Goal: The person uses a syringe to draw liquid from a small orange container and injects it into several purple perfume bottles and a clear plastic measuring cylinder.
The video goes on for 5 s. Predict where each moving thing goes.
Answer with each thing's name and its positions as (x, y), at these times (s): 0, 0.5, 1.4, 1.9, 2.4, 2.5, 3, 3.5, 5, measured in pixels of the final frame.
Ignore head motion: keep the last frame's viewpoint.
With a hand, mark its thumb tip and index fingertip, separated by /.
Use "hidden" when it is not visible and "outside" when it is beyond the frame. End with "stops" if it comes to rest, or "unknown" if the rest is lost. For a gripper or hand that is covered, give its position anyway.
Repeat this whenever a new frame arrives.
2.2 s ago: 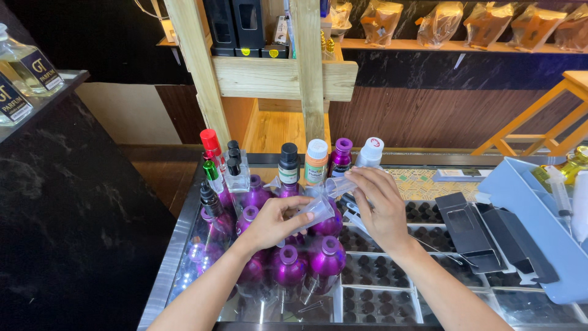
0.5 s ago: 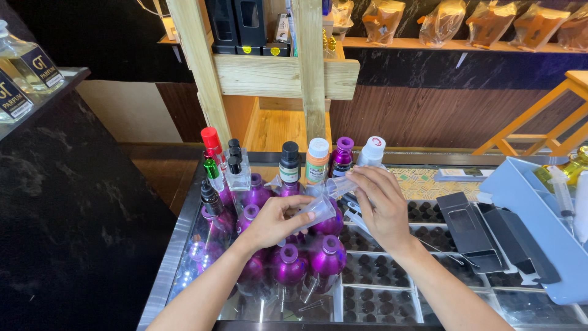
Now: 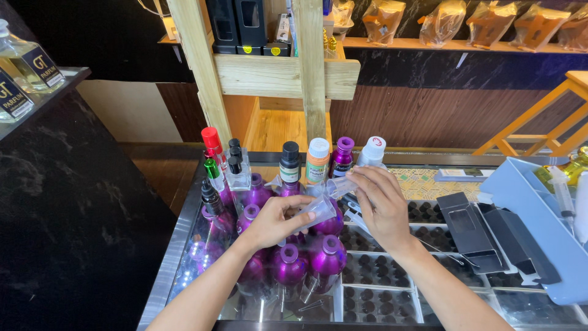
large clear plastic measuring cylinder: (314, 213) (314, 213) (314, 213) (308, 207) (312, 203) (312, 204) (311, 203) (311, 204) (293, 214)
small clear plastic measuring cylinder: (345, 186) (344, 186) (337, 192) (357, 181) (338, 183) (339, 181) (338, 180) (340, 172) (340, 172)
black handheld electric mixer: (416, 238) (416, 238) (416, 238) (416, 238) (416, 238) (416, 238) (416, 238) (416, 238) (383, 187)
left hand: (316, 218)/(321, 202) (314, 218)/(320, 201) (315, 218)/(320, 201) (316, 216)/(315, 186) (320, 221)/(317, 185) (316, 226)/(318, 189) (318, 225)/(314, 196) (316, 221)/(316, 198) (292, 206)/(312, 207)
right hand: (357, 186)/(347, 174) (357, 186)/(346, 174) (355, 187)/(340, 181) (354, 187)/(362, 166) (337, 193)/(344, 172) (337, 192)/(344, 170) (333, 209)/(334, 202) (336, 202)/(333, 191) (414, 183)/(397, 182)

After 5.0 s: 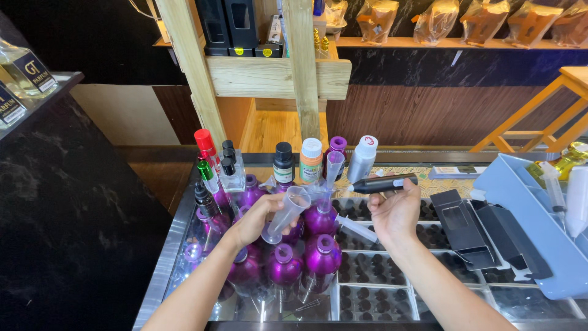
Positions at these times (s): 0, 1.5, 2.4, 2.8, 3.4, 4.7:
large clear plastic measuring cylinder: (286, 214) (298, 224) (298, 224) (299, 225) (300, 225) (294, 206)
black handheld electric mixer: (375, 185) (349, 193) (348, 192) (347, 192) (347, 190) (375, 199)
left hand: (285, 206)/(305, 206) (305, 217)/(313, 220) (306, 217)/(314, 219) (306, 218)/(315, 220) (308, 218)/(315, 220) (307, 212)/(305, 191)
right hand: (407, 181)/(390, 180) (380, 178)/(372, 176) (379, 177)/(370, 176) (379, 178)/(370, 177) (379, 178)/(370, 177) (398, 161)/(375, 166)

